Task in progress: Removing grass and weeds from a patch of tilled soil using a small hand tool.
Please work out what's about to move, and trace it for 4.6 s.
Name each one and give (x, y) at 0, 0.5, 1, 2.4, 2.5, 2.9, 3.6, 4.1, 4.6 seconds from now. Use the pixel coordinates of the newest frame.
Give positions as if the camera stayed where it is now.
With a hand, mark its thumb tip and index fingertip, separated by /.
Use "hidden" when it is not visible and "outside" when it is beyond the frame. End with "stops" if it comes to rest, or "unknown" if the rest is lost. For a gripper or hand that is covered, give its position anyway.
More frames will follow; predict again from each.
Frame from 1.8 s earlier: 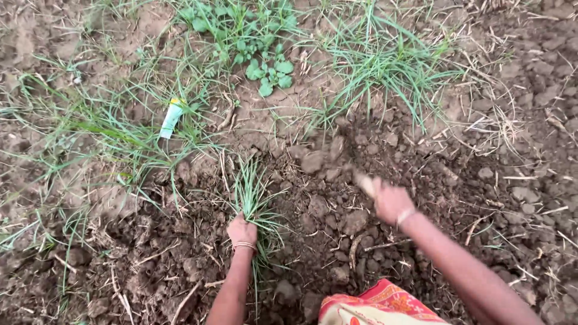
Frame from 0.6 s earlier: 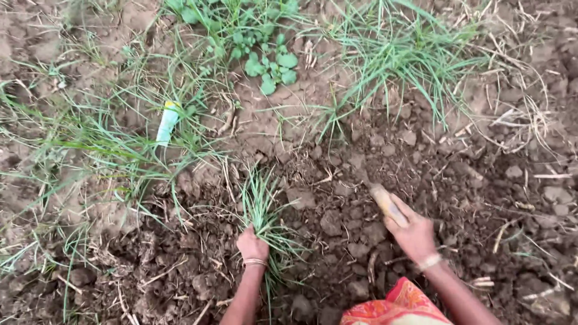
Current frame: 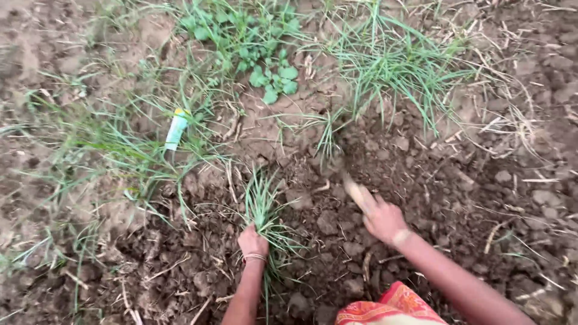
small hand hoe with wooden handle: (350, 185) (377, 146) (380, 167) (431, 204) (429, 202) (430, 203) (431, 197) (437, 204) (321, 154)
bunch of pulled grass: (263, 217) (263, 220) (264, 219) (349, 138) (343, 137) (323, 186) (325, 175) (260, 213) (253, 209)
left hand: (259, 232)/(257, 225) (265, 232)/(259, 226) (263, 235)/(257, 225) (338, 140)/(339, 138) (332, 144)/(332, 140) (316, 190)/(311, 186) (318, 191)/(318, 180) (260, 225)/(254, 219) (260, 222)/(248, 217)
right hand: (367, 213)/(366, 184) (385, 157)/(394, 144) (385, 183)/(393, 162) (431, 221)/(452, 227) (429, 220)/(450, 226) (428, 219)/(448, 224) (431, 214)/(450, 219) (451, 236)/(465, 210) (328, 167)/(327, 151)

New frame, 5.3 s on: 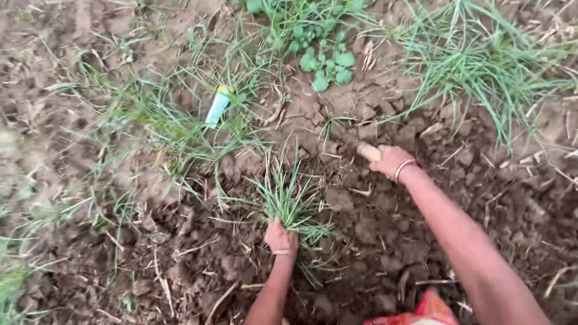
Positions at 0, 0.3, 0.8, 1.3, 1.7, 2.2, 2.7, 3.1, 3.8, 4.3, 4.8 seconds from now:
small hand hoe with wooden handle: (363, 149) (377, 185) (381, 147) (427, 203) (420, 209) (420, 213) (424, 211) (420, 210) (421, 211) (417, 220) (426, 203)
bunch of pulled grass: (288, 209) (286, 205) (286, 203) (288, 204) (294, 185) (377, 127) (354, 140) (292, 146) (393, 166) (447, 204) (232, 200)
left hand: (290, 228)/(279, 214) (286, 224)/(278, 212) (287, 227)/(278, 213) (288, 223)/(281, 210) (302, 185)/(293, 178) (368, 136)/(364, 133) (353, 138)/(350, 136) (293, 155)/(288, 146) (389, 167)/(394, 163) (427, 204)/(422, 200) (218, 214)/(215, 209)
right hand: (368, 167)/(377, 158) (391, 209)/(398, 192) (386, 161)/(395, 148) (436, 236)/(448, 213) (415, 222)/(441, 223) (415, 223)/(441, 223) (418, 220)/(442, 219) (416, 222)/(440, 222) (414, 220)/(438, 218) (416, 236)/(431, 235) (422, 219)/(445, 216)

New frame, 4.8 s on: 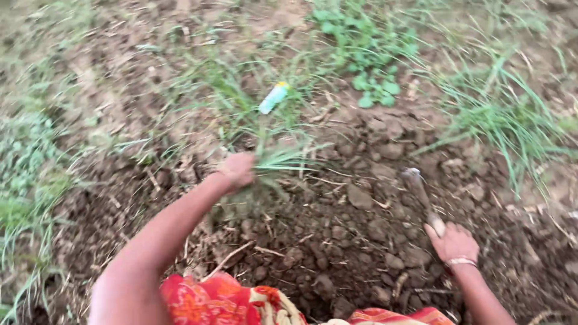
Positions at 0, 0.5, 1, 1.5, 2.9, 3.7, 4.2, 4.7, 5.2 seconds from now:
small hand hoe with wooden handle: (432, 216) (460, 179) (353, 149) (343, 159) (309, 160) (304, 163) (330, 183) (274, 161) (269, 152)
bunch of pulled grass: (266, 166) (219, 209) (225, 198) (218, 205) (281, 141) (204, 184) (221, 192) stops
left hand: (252, 174)/(250, 170) (205, 218)/(208, 213) (220, 215)/(221, 209) (214, 218)/(214, 210) (268, 152)/(271, 145) (203, 185)/(206, 183) (216, 205)/(216, 198) (215, 204)/(215, 201) (221, 200)/(217, 202)
right hand: (425, 227)/(447, 232) (469, 211)/(489, 193) (370, 167)/(373, 152) (357, 182)/(359, 167) (317, 177)/(322, 159) (313, 179)/(318, 162) (346, 198)/(344, 175) (286, 179)/(288, 160) (275, 165)/(279, 148)

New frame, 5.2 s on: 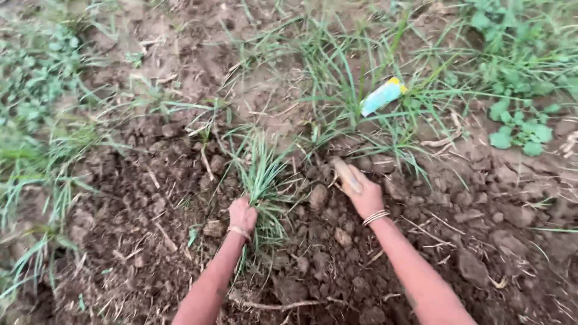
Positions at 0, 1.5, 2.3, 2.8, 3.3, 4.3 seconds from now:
small hand hoe with wooden handle: (339, 165) (338, 173) (334, 177) (376, 191) (365, 193) (386, 231)
bunch of pulled grass: (259, 188) (258, 179) (263, 182) (263, 182) (257, 173) (335, 175)
left hand: (261, 199)/(254, 199) (251, 192)/(250, 189) (257, 190)/(256, 187) (253, 194)/(256, 185) (252, 188)/(252, 182) (326, 182)/(319, 176)
right hand: (344, 185)/(352, 164) (341, 193)/(344, 176) (343, 204)/(342, 183) (381, 200)/(393, 193) (368, 207)/(380, 188) (387, 259)/(407, 261)

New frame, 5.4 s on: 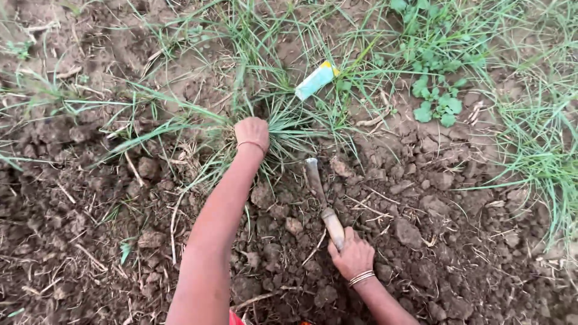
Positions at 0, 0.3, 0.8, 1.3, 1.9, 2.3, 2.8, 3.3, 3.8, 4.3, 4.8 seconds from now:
small hand hoe with wooden handle: (328, 213) (325, 213) (323, 217) (338, 183) (227, 172) (231, 181) (226, 151) (275, 202) (245, 150) (325, 205) (330, 209)
bunch of pulled grass: (269, 133) (226, 150) (209, 204) (216, 227) (221, 232) (226, 233) (226, 238) (228, 240) (227, 233) (229, 227) (223, 135)
left hand: (260, 131)/(259, 133) (217, 157)/(214, 145) (195, 221)/(194, 217) (195, 245)/(197, 228) (206, 247)/(209, 228) (208, 248)/(210, 227) (207, 253)/(213, 235) (210, 253)/(215, 237) (213, 248)/(217, 229) (208, 240)/(213, 223) (210, 144)/(209, 142)
right hand: (330, 241)/(347, 236) (328, 242)/(343, 236) (325, 244)/(341, 238) (358, 220)/(358, 190) (247, 199)/(245, 178) (248, 220)/(246, 183) (237, 166)/(236, 141) (302, 225)/(292, 199) (255, 171)/(260, 152) (328, 235)/(342, 225) (334, 234)/(349, 231)

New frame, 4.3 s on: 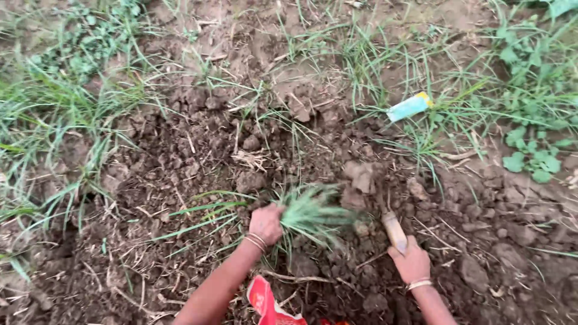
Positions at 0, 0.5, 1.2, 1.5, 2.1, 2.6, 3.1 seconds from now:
bunch of pulled grass: (298, 214) (309, 136) (301, 129) (319, 151) (360, 175) (242, 164) (275, 211)
left hand: (279, 220)/(285, 207) (297, 141)/(296, 139) (296, 138)/(295, 131) (316, 151)/(317, 149) (352, 182)/(358, 172) (249, 162)/(253, 159) (255, 221)/(260, 201)
right hand: (387, 246)/(403, 242) (394, 248)/(409, 249) (390, 244)/(404, 244) (388, 244)/(403, 244) (391, 241)/(407, 242) (387, 243)/(403, 244) (405, 247)/(418, 227)

